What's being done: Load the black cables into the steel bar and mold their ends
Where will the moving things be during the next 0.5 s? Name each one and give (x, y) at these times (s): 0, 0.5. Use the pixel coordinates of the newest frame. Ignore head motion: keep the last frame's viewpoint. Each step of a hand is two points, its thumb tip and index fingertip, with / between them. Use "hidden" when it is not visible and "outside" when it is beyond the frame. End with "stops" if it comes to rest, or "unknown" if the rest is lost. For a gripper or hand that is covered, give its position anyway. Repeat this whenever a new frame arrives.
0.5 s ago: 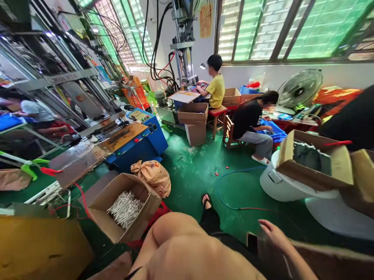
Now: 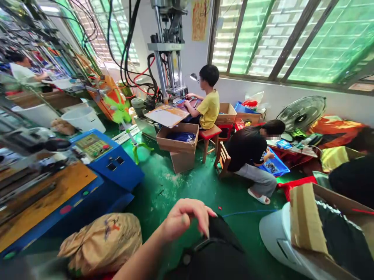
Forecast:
left hand: (188, 216)/(204, 236) (163, 129)/(166, 131)

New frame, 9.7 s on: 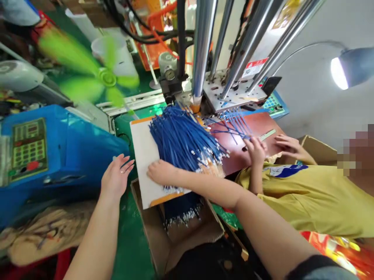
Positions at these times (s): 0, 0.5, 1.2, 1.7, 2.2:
left hand: (119, 154)/(126, 154) (169, 150)/(160, 145) (184, 148)/(169, 142) (138, 198)/(137, 190) (150, 205)/(146, 195)
right hand: (151, 173)/(152, 174) (183, 156)/(185, 151) (181, 220)/(179, 221) unknown

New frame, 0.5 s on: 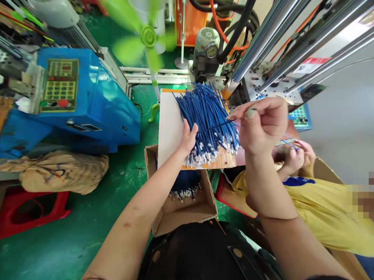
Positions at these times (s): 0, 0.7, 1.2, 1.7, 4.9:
left hand: (196, 124)/(186, 118) (209, 127)/(194, 118) (158, 157)/(156, 152) (168, 167)/(165, 158) outside
right hand: (249, 112)/(250, 110) (207, 179)/(202, 182) unknown

